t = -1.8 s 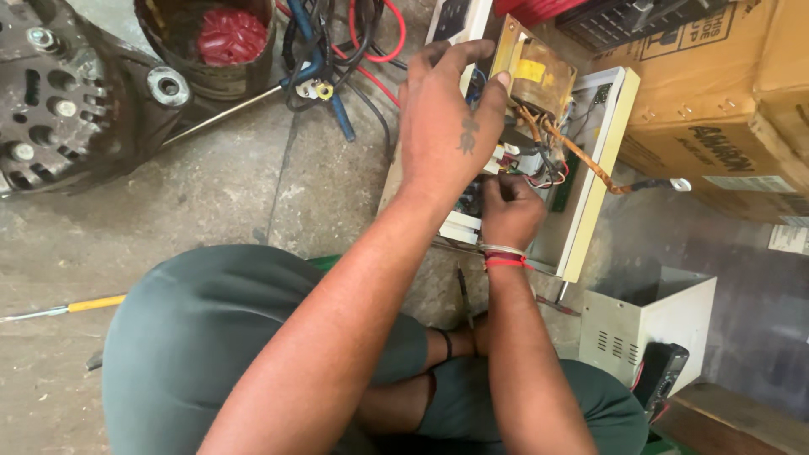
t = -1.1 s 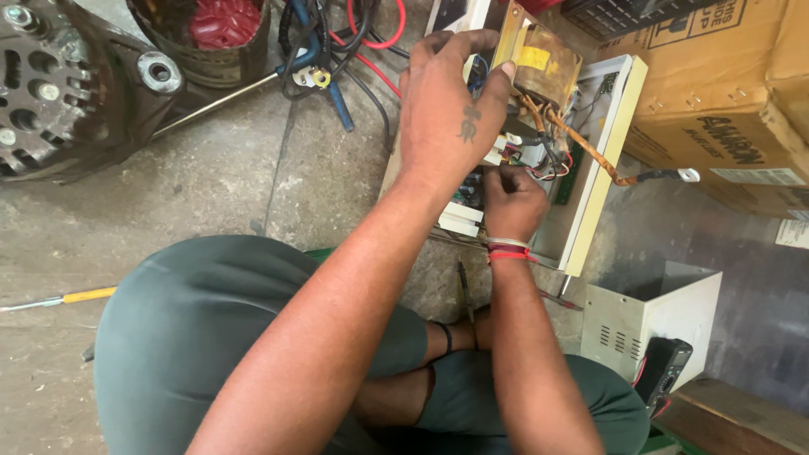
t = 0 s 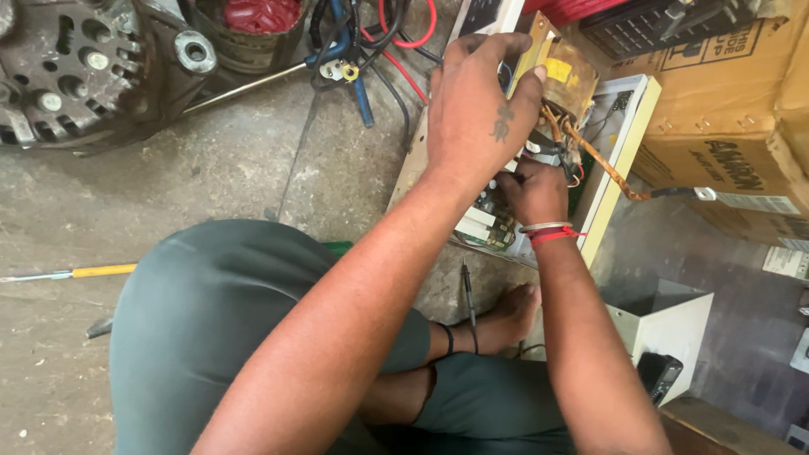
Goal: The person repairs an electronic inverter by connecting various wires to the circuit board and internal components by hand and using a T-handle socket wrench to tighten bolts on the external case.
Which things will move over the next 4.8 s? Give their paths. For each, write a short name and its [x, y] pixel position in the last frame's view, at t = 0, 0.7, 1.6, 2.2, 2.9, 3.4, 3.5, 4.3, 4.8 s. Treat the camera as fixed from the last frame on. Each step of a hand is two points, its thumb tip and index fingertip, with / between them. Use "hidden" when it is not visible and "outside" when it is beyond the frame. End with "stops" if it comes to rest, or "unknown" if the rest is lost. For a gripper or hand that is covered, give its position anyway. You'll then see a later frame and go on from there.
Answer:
left hand: [535, 76]/[520, 38] [532, 76]/[516, 38] [528, 81]/[515, 45] [530, 84]/[517, 49] [528, 89]/[516, 55] [530, 100]/[520, 82] [536, 108]/[520, 95] [572, 127]/[569, 112] [573, 123]/[572, 108]
right hand: [499, 176]/[513, 180] [496, 174]/[501, 169] [496, 177]/[499, 172] [501, 187]/[503, 181] [514, 194]/[500, 180] [535, 276]/[535, 264] [527, 305]/[529, 287] [515, 406]/[506, 368] [508, 398]/[500, 361]

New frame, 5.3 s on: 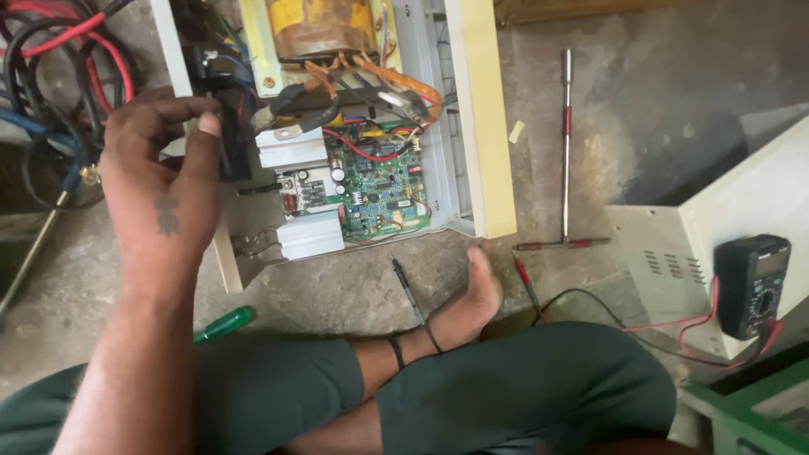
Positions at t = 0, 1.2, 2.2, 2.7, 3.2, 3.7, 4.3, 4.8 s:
left hand: [208, 122]/[203, 105] [52, 84]/[48, 56] [149, 77]/[169, 83] [151, 72]/[174, 78] [149, 72]/[174, 76] [171, 83]/[187, 81] [238, 123]/[243, 109] [253, 129]/[257, 115]
right hand: [372, 454]/[356, 408] [350, 386]/[336, 353] [424, 230]/[422, 197] [432, 74]/[400, 26] [458, 123]/[457, 100] [438, 197]/[447, 189] [454, 113]/[461, 101] [457, 230]/[454, 211]

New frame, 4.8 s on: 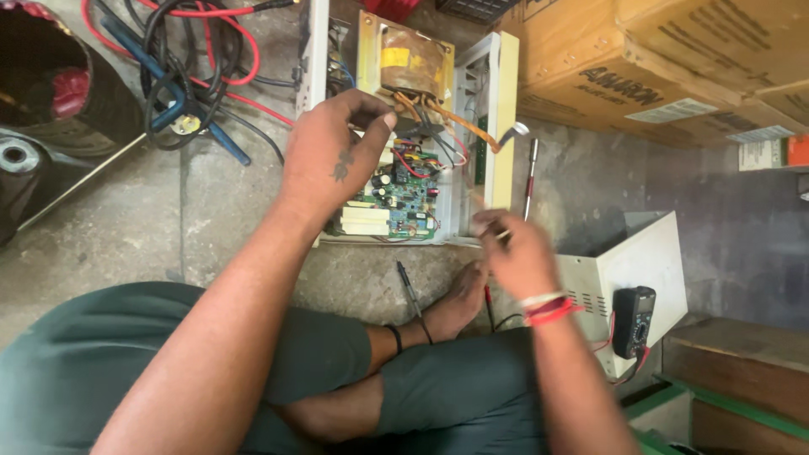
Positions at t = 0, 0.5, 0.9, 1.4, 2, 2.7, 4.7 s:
white wire connector: [502, 234] [470, 209] [467, 194] [463, 190] [433, 231] [422, 230] [416, 228]
left hand: [391, 121]/[386, 113] [435, 217]/[445, 192] [443, 237]/[463, 200] [427, 168]/[430, 144] [337, 101]/[330, 84] [317, 87]/[297, 72] unknown
right hand: [480, 229]/[477, 215] [463, 216]/[475, 188] [462, 212]/[470, 183] [469, 198]/[461, 180] [441, 238]/[435, 231] [428, 235]/[426, 231] [424, 237]/[425, 237]

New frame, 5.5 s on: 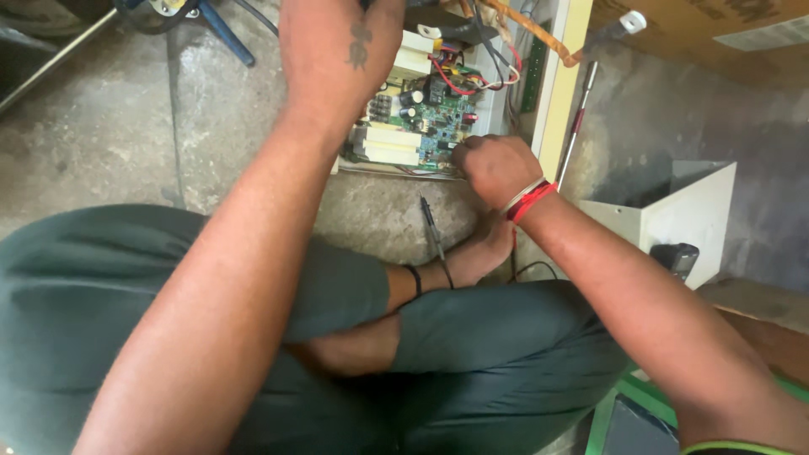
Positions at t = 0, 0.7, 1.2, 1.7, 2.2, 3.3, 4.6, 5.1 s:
white wire connector: [455, 157] [452, 154] [468, 164] [487, 163] hidden hidden hidden hidden
left hand: outside outside outside [491, 171]/[487, 164] [482, 129]/[481, 128] [499, 125]/[505, 120] [498, 116]/[501, 113] [488, 100]/[489, 100]
right hand: [469, 163]/[466, 163] [465, 166]/[462, 165] [450, 232]/[452, 218] [427, 279]/[426, 272] [443, 270]/[424, 254] [438, 268]/[420, 237] stops

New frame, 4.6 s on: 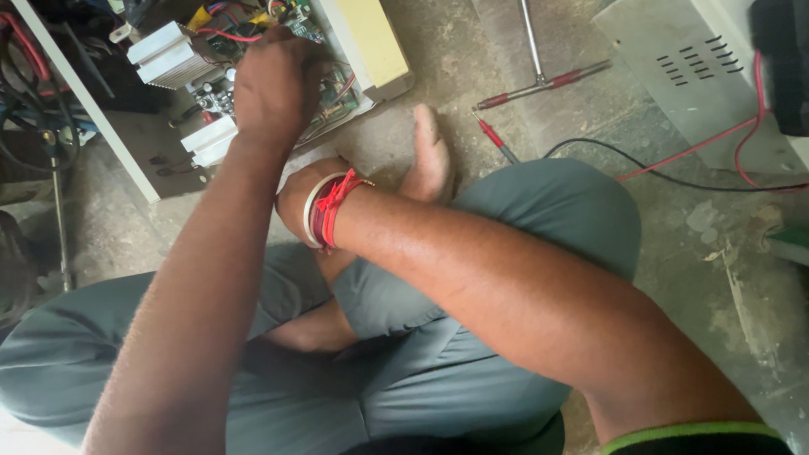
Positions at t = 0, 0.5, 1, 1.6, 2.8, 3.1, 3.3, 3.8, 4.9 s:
open inverter chassis: [227, 63] [227, 63] [227, 63] [227, 63] [227, 63] [227, 63] [227, 63] [227, 63] [186, 21]
black multimeter probe with lead: [348, 184] [348, 184] hidden hidden [742, 157] [670, 231] hidden hidden hidden
left hand: [322, 65]/[324, 58] [315, 53]/[322, 50] [213, 233]/[199, 201] [328, 246]/[271, 213] [324, 313]/[280, 279] [334, 315]/[304, 290] [350, 317]/[332, 290] [350, 296]/[339, 280] [91, 75]/[31, 34]
right hand: [330, 240]/[314, 222] [333, 243]/[307, 224] [321, 198]/[318, 187] [413, 310]/[374, 297] [735, 180]/[735, 164] [630, 179]/[629, 161] outside outside [354, 86]/outside

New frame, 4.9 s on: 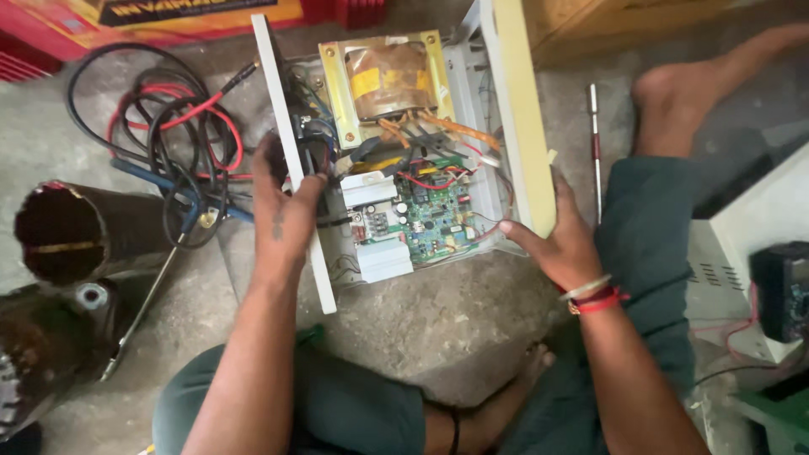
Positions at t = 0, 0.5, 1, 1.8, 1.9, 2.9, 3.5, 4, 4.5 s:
open inverter chassis: [404, 158] [400, 151] [395, 164] [400, 171] stops
left hand: [320, 177]/[277, 133] [328, 199]/[278, 139] [319, 187]/[286, 166] [262, 169]/[280, 160] [264, 168]/[280, 157] [286, 141]/[281, 133] [299, 167]/[290, 133] [290, 171]/[287, 130] [289, 171]/[286, 129]
right hand: [514, 234]/[555, 176] [519, 233]/[544, 173] [516, 235]/[535, 198] [565, 199]/[569, 209] [565, 200]/[568, 207] [554, 199]/[563, 203] [548, 200]/[582, 174] [574, 191]/[568, 205] [567, 189]/[561, 199]

